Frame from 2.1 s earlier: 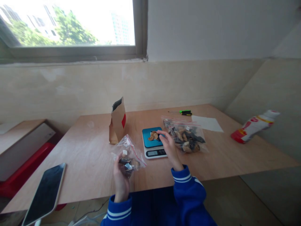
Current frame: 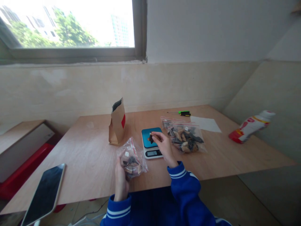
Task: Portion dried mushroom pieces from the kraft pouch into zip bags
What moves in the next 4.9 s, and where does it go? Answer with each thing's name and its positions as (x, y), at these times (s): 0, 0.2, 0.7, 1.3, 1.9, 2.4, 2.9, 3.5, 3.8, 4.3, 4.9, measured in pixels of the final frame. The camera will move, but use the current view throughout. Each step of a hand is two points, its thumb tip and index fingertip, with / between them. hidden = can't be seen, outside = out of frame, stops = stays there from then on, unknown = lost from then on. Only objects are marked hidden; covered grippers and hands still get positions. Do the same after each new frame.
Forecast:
small clear zip bag: (131, 161) (131, 160) (130, 159) (122, 159) (126, 161) stops
kraft pouch with red label: (118, 124) (118, 124) (118, 124) (118, 124) (118, 123) (132, 126) (131, 128) (132, 124) (133, 124) (133, 125) (129, 127)
handful of dried mushroom pieces: (153, 136) (152, 137) (152, 137) (153, 130) (150, 127) (137, 109) (138, 120) hidden hidden hidden hidden
small bunch of dried mushroom pieces: hidden hidden hidden (150, 138) (150, 138) (150, 138) (150, 138) (153, 137) (153, 137) (158, 122) (129, 115)
left hand: (121, 156)/(126, 150) (120, 156)/(125, 149) (118, 156)/(124, 151) (113, 156)/(120, 157) (114, 107)/(112, 106) (131, 118)/(133, 116) (125, 118)/(128, 116) (125, 117)/(127, 115) (125, 118)/(128, 115) (127, 117)/(130, 116) (123, 115)/(126, 114)
right hand: (153, 137)/(151, 134) (152, 134)/(150, 132) (154, 135)/(153, 132) (155, 127)/(154, 125) (151, 125)/(151, 121) (138, 108)/(135, 103) (134, 122)/(131, 116) (152, 141)/(151, 133) (152, 139)/(150, 134) (155, 122)/(155, 118) (136, 117)/(129, 119)

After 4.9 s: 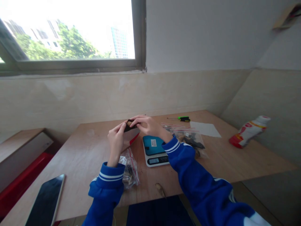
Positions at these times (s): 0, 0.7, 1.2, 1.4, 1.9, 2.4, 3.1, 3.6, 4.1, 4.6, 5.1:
small clear zip bag: (130, 171) (130, 171) (130, 171) (130, 171) (130, 171) (130, 171) (126, 171) (136, 160) (141, 165) (141, 171) (137, 167)
long tan mushroom piece: (160, 190) (160, 190) (160, 190) (160, 190) (160, 184) hidden hidden hidden hidden hidden hidden
small dark mushroom fragment: (147, 148) (148, 147) (140, 121) hidden hidden hidden hidden hidden hidden hidden hidden
left hand: (125, 123)/(128, 122) (125, 123)/(128, 121) (127, 124)/(129, 123) (125, 125)/(127, 122) (126, 124)/(129, 123) (123, 129)/(128, 125) (115, 145)/(109, 141) (125, 160)/(135, 160) (139, 168)/(139, 159) (136, 167)/(140, 163) (133, 166)/(138, 164)
right hand: (138, 125)/(131, 127) (148, 150)/(148, 147) (141, 122)/(140, 120) (146, 137)/(144, 136) (160, 185)/(155, 183) (137, 129)/(130, 123) (130, 169)/(131, 166) (143, 160)/(139, 162) (153, 161)/(148, 149) (143, 175)/(145, 171) (151, 161)/(152, 157)

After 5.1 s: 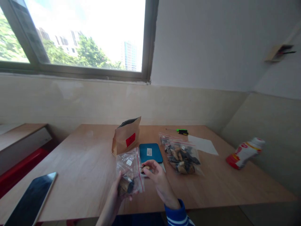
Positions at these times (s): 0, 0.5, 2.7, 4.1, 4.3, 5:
small clear zip bag: (129, 173) (123, 172) (132, 175) (100, 162) (104, 155) (104, 155)
small tan mushroom piece: (147, 168) (132, 119) hidden hidden hidden hidden
handful of dried mushroom pieces: hidden hidden hidden (147, 128) (138, 118) (137, 127)
left hand: (126, 172)/(130, 171) (120, 173)/(124, 170) (131, 163)/(130, 156) (97, 171)/(98, 162) (105, 151)/(104, 142) (126, 129)/(129, 129)
right hand: (144, 169)/(145, 165) (129, 120)/(128, 118) (127, 172)/(126, 169) (145, 123)/(144, 123) (137, 113)/(135, 112) (133, 125)/(131, 126)

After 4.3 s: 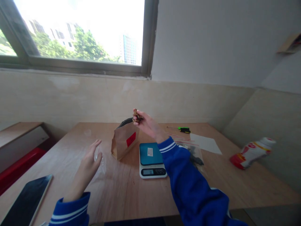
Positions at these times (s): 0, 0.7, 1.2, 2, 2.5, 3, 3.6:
small clear zip bag: (100, 164) (100, 164) (100, 164) (100, 164) (100, 164) (91, 165) (93, 167)
kraft pouch with red label: (126, 138) (130, 140) (132, 145) (123, 144) stops
small clear zip bag: hidden hidden hidden (188, 159) (186, 160) (190, 162) (158, 195)
handful of dried mushroom pieces: (138, 117) (136, 127) (137, 132) hidden hidden hidden hidden
left hand: (102, 152)/(102, 142) (125, 129)/(128, 128) (126, 135)/(128, 134) (115, 131)/(114, 133) (102, 141)/(105, 134) (97, 166)/(102, 164) (148, 179)/(147, 192)
right hand: (136, 111)/(135, 110) (133, 125)/(130, 126) (130, 127)/(134, 136) (184, 164)/(186, 152) (187, 153)/(186, 150) (196, 156)/(193, 155) (162, 183)/(155, 192)

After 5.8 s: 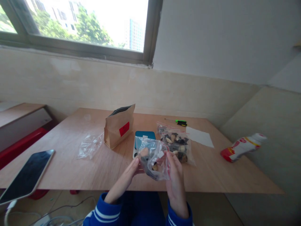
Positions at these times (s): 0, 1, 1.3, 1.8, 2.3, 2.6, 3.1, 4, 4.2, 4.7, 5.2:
kraft pouch with red label: (119, 127) (119, 127) (119, 127) (119, 127) (119, 127) (119, 127) (118, 126) (116, 121) stops
small clear zip bag: (152, 159) (142, 162) (140, 163) (136, 164) (115, 156) (96, 157) (98, 157) (102, 157) (103, 157) (103, 157) (113, 154)
dark curled mushroom piece: hidden hidden hidden hidden (136, 136) (125, 101) (119, 109) (124, 107) (126, 107) hidden hidden
left hand: (139, 159)/(146, 157) (132, 156)/(137, 153) (130, 156)/(134, 154) unknown
right hand: (166, 152)/(166, 153) (138, 157)/(139, 150) (135, 159)/(137, 152) (139, 159)/(136, 158) (140, 134)/(137, 130) (126, 100)/(124, 99) (123, 109)/(118, 109) (125, 107)/(126, 104) (126, 108)/(128, 97) (127, 112)/(121, 113) (118, 151)/(113, 149)

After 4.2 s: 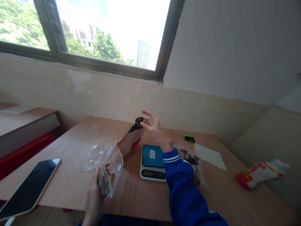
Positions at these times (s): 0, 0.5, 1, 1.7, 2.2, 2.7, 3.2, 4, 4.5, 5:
small clear zip bag: (111, 173) (111, 173) (124, 171) (123, 170) (123, 171) (120, 170) (120, 171) (123, 167) (122, 167) hidden
brown dried mushroom piece: hidden hidden hidden (129, 176) (132, 178) (146, 120) hidden hidden hidden hidden
brown dried mushroom piece: hidden hidden hidden hidden hidden hidden hidden hidden (131, 168) (134, 160)
left hand: (101, 168)/(107, 165) (102, 167)/(109, 165) (110, 168)/(115, 164) (110, 167)/(116, 165) (110, 165)/(120, 167) (109, 164)/(117, 165) (108, 164)/(116, 166) (113, 166)/(117, 168) (109, 167)/(120, 167) unknown
right hand: (140, 123)/(142, 111) (140, 126)/(134, 127) (130, 168)/(125, 166) (126, 187)/(121, 173) (134, 183)/(125, 174) (143, 124)/(143, 117) (137, 126)/(135, 127) (125, 181)/(122, 176) (128, 174)/(131, 166) (135, 164)/(138, 160)

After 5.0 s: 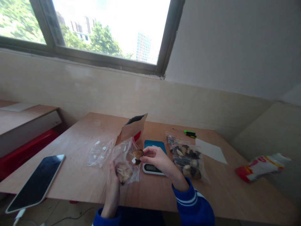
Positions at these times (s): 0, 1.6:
right hand: (139, 159)/(141, 155) (146, 122)/(137, 120)

